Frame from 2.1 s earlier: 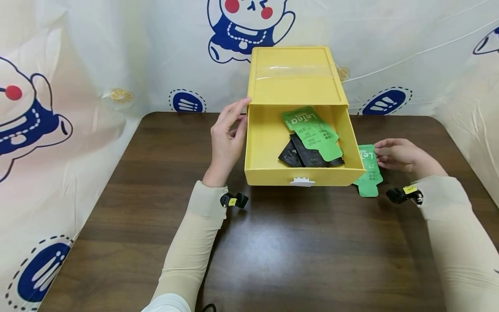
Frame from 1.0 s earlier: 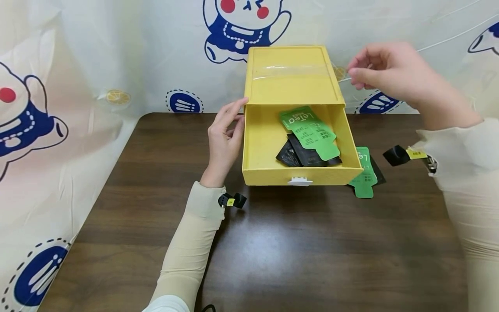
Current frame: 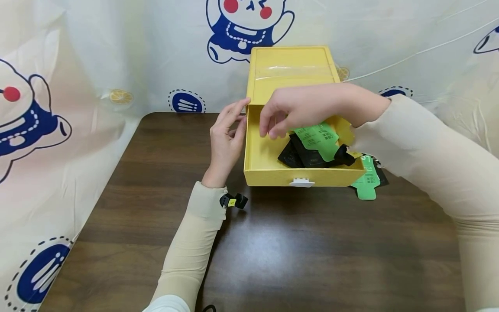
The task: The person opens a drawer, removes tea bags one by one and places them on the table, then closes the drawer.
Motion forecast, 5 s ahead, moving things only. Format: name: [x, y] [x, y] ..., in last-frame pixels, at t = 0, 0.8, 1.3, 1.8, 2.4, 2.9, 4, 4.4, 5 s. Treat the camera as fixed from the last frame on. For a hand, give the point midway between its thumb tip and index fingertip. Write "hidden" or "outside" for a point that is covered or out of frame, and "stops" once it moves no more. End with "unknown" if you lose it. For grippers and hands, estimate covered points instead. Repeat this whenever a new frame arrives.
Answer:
black tea bag: [292, 157] [295, 160] [295, 156] [290, 152] [281, 142] [299, 119] [392, 104] [386, 137] [370, 166]
right hand: [260, 136] [277, 162] [276, 155] [265, 144] [261, 116] [291, 86] [406, 77] [394, 119] [372, 151]

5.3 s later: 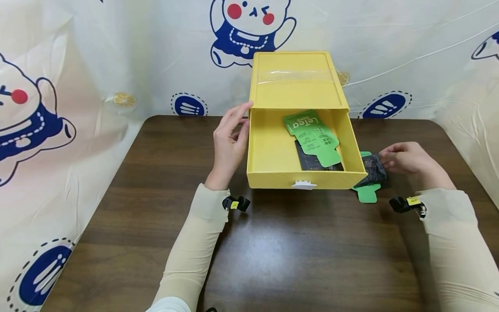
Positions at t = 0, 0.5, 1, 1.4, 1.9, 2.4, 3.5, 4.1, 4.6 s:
green LeTea tea bag: [314, 136] [314, 136] [314, 136] [314, 136] [310, 142] [302, 152] [300, 153] [300, 154] [301, 141]
right hand: [375, 155] [372, 108] [316, 105] [292, 131] [280, 135] [270, 150] [282, 144] [286, 138] [289, 117]

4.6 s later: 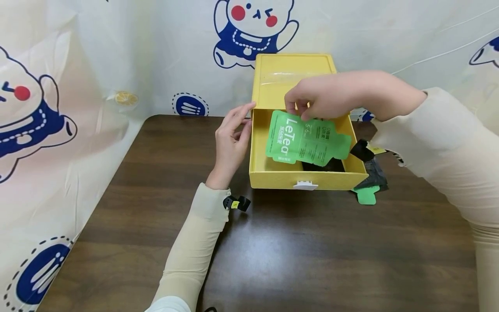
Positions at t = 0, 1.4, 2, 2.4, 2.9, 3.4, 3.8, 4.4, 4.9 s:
green LeTea tea bag: [306, 140] [403, 137] [394, 171] [386, 177] [393, 182] stops
right hand: [291, 118] [404, 124] [394, 163] [387, 168] [398, 146] [375, 93] [327, 94] [290, 137] [291, 149]

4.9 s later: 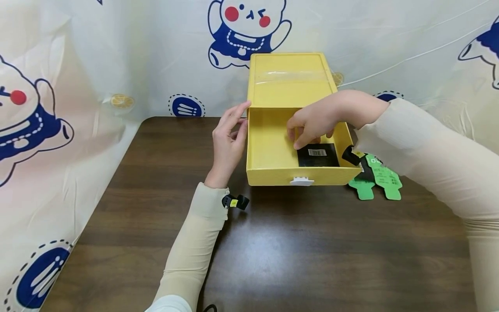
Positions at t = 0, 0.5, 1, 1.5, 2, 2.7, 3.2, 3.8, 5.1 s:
black tea bag: [317, 156] [318, 156] [314, 153] [314, 153] [314, 150] [321, 140] [343, 124] [371, 113] [372, 159]
right hand: [287, 147] [290, 149] [290, 144] [292, 141] [293, 136] [304, 117] [333, 96] [369, 88] [370, 147]

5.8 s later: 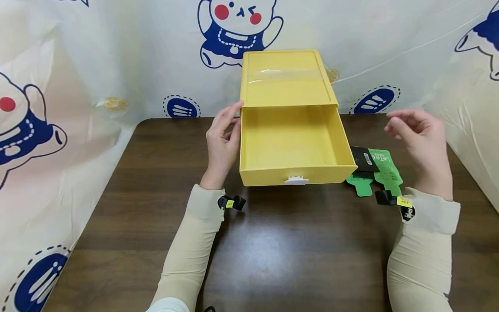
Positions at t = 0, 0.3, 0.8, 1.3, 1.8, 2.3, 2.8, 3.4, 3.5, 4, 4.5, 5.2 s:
yellow drawer with white handle: [296, 152] [296, 152] [296, 152] [297, 151] [293, 135] [290, 122] [289, 118] stops
yellow drawer with white handle: hidden hidden hidden hidden hidden [286, 144] [286, 144] [286, 142] [285, 142] [285, 143] [287, 149] [290, 168]
right hand: [383, 119] [380, 121] [306, 186] [298, 181] [294, 156] [291, 133] [292, 130] [285, 143] [283, 143] [283, 146] [287, 160] [301, 192]

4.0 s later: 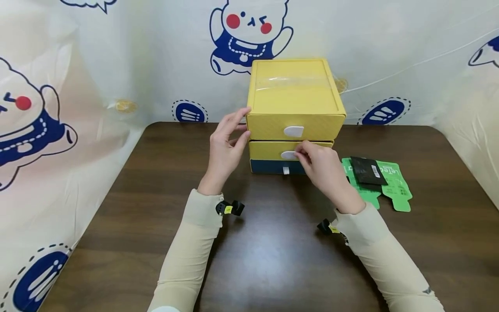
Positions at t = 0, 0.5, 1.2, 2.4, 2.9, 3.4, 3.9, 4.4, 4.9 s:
yellow drawer with white handle: [291, 152] [292, 158] [295, 176] [295, 184] stops
right hand: [289, 154] [292, 168] [305, 202] [294, 184] [265, 156] [256, 173] [257, 177] [261, 171] [272, 159]

